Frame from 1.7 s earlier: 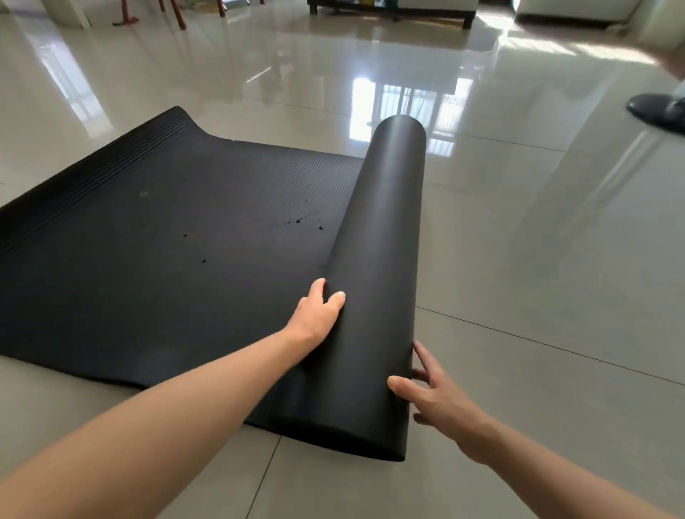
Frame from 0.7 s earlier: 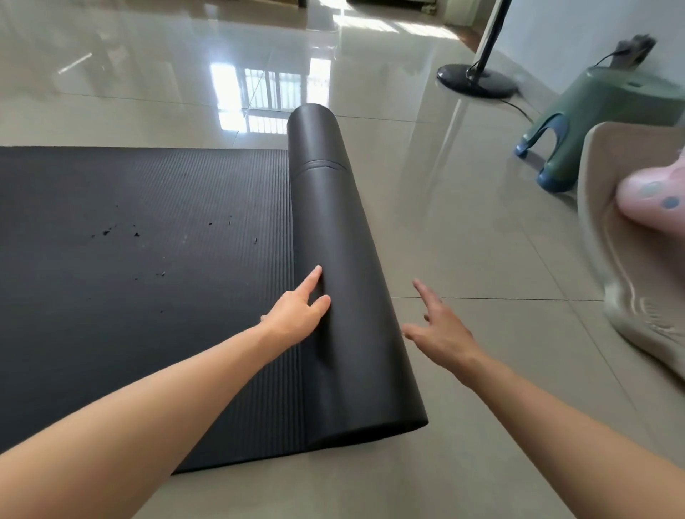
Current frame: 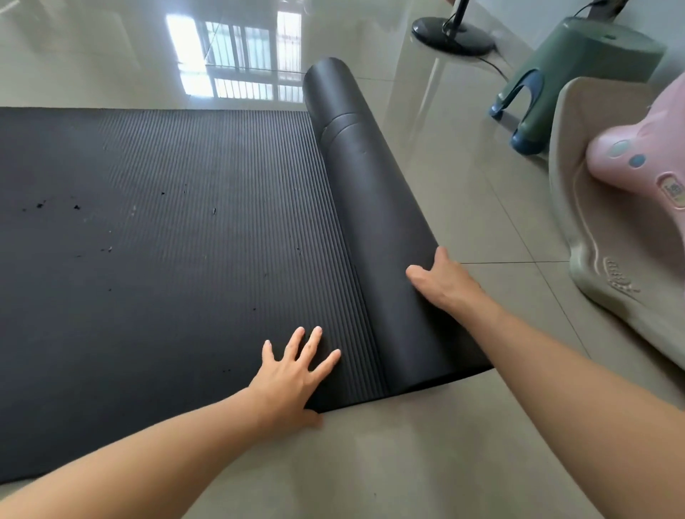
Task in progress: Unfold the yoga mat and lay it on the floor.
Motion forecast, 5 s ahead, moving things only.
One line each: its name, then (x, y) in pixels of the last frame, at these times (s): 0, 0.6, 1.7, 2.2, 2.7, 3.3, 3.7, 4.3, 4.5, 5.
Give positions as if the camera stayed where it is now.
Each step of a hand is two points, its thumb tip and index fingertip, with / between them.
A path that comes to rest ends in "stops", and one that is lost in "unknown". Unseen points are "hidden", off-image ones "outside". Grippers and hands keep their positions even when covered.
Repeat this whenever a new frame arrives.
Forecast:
black yoga mat: (214, 257) (163, 264) outside (42, 287) (139, 285) (198, 275) (234, 275) (214, 279) (223, 274) (275, 264)
left hand: (321, 413)/(336, 346) (243, 378)/(298, 336) outside/(22, 350) (179, 270)/(176, 273) (310, 280)/(293, 237) (384, 320)/(382, 259) (339, 364)/(336, 306) (293, 367)/(295, 319) (318, 348)/(305, 318) (430, 303)/(431, 273)
right hand: (407, 267)/(439, 249) (368, 302)/(402, 237) (69, 377)/(159, 290) (240, 337)/(267, 273) (303, 320)/(340, 269) (392, 328)/(434, 292) (476, 326)/(487, 279) (463, 326)/(474, 284) (462, 334)/(485, 296) (458, 338)/(473, 314)

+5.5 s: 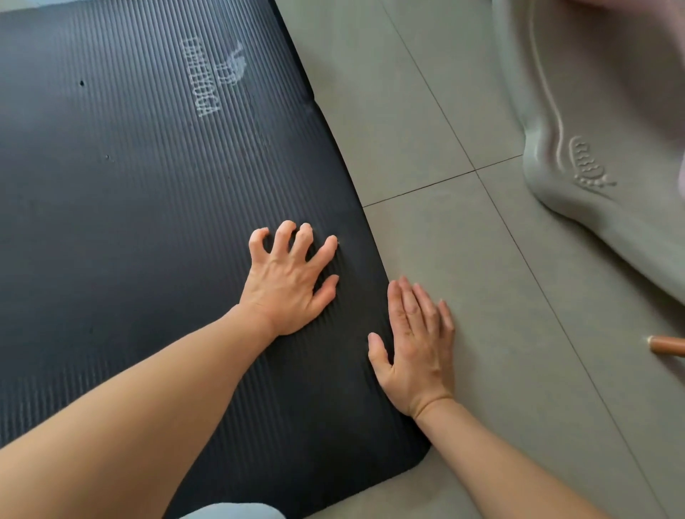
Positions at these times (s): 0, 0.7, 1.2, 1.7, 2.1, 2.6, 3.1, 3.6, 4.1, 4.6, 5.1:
black yoga mat: (161, 246) (146, 238) stops
left hand: (332, 278)/(323, 243) (297, 253)/(281, 212) (221, 105)/(199, 77) (219, 114)/(201, 87) (223, 120)/(203, 88) (229, 122)/(204, 88) (234, 114)/(203, 91) (253, 200)/(223, 176) (260, 229)/(229, 193) (257, 222)/(229, 193) (265, 259)/(248, 225)
right hand: (373, 331)/(393, 285) (296, 185)/(318, 149) (300, 193)/(321, 156) (241, 47)/(260, 21) (235, 46)/(241, 18) (199, 1)/outside (214, 52)/(224, 25) (255, 126)/(256, 93) (295, 244)/(298, 201) (313, 304)/(322, 251) (337, 363)/(338, 307)

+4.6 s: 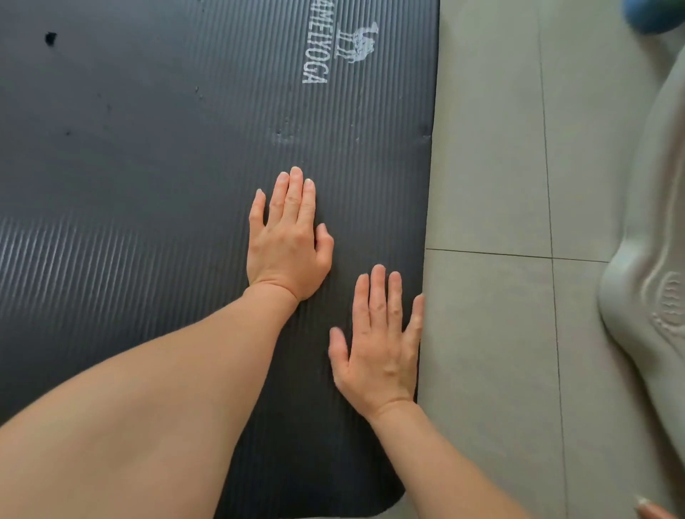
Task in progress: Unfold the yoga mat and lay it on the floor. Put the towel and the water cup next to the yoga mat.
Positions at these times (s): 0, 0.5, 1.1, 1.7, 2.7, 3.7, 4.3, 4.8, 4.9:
left hand: (320, 224)/(303, 181) (313, 265)/(310, 223) outside/(254, 443) (254, 491)/(274, 436) unknown
right hand: (339, 326)/(369, 277) (337, 393)/(361, 338) outside/(369, 430) (398, 485)/(386, 424) unknown

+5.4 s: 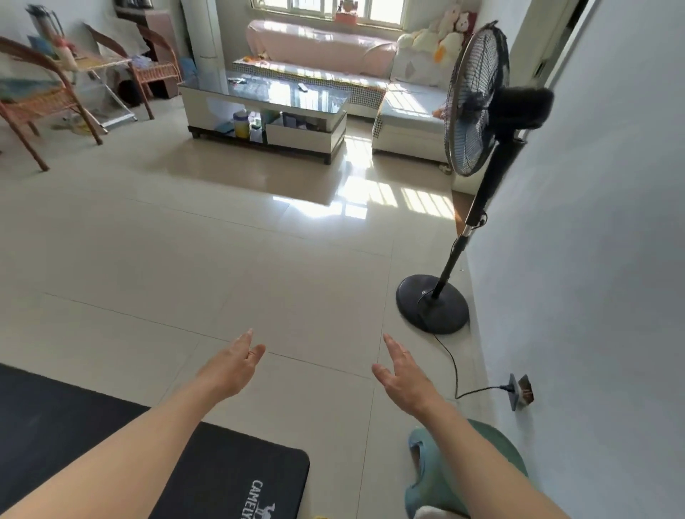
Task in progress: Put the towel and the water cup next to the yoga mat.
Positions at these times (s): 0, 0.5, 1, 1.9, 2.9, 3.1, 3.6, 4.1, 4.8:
left hand: (263, 342)/(252, 325) (254, 224)/(240, 219) (202, 165)/(192, 169) (81, 76)/(74, 81) outside outside outside outside outside
right hand: (373, 362)/(383, 331) (320, 234)/(321, 219) (255, 158)/(251, 152) (124, 78)/(123, 72) (36, 34)/(36, 31) (27, 33)/(27, 29) (8, 24)/(5, 21) outside outside

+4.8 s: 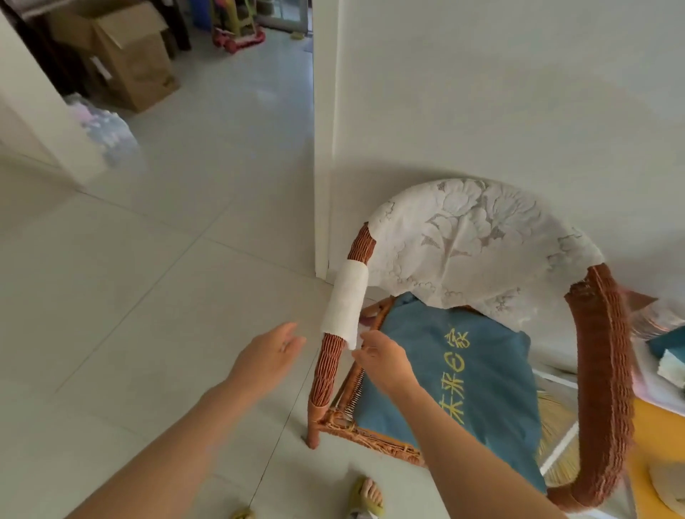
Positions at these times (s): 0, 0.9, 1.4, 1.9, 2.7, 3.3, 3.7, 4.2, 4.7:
small white towel: (346, 302) (358, 308) (488, 326) (565, 350) outside outside (649, 377) (507, 352) outside
white water cup with pink lid: (670, 484) (670, 484) (670, 484) (670, 484) (670, 484) outside outside (652, 370) outside
left hand: (302, 334)/(295, 317) (351, 309)/(367, 323) (484, 246)/(534, 289) (597, 335)/(621, 344) outside outside outside (555, 343)/(587, 332) outside
right hand: (354, 349)/(361, 332) (386, 269)/(384, 263) (507, 262)/(512, 286) (585, 404)/(577, 403) outside outside outside outside outside

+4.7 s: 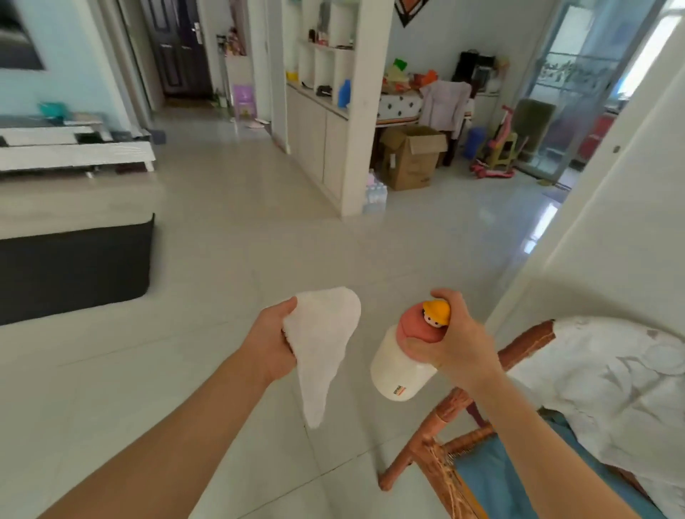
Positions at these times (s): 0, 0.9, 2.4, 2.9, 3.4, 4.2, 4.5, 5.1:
small white towel: (321, 337) (49, 256) outside (48, 280) (61, 290) stops
white water cup with pink lid: (408, 353) (150, 240) (50, 219) (92, 283) (99, 294) (100, 299) (100, 299) (93, 298)
left hand: (298, 300)/(317, 304) (4, 234)/(29, 234) outside (39, 272)/(47, 269) (50, 279)/(60, 279) (48, 278)/(58, 278) (48, 278)/(57, 279) (40, 276)/(45, 278)
right hand: (400, 333)/(426, 292) (133, 228)/(136, 201) (44, 217)/(64, 204) (94, 280)/(109, 267) (107, 291)/(120, 276) (110, 296)/(124, 282) (111, 294)/(129, 285) (70, 273)/(69, 274)

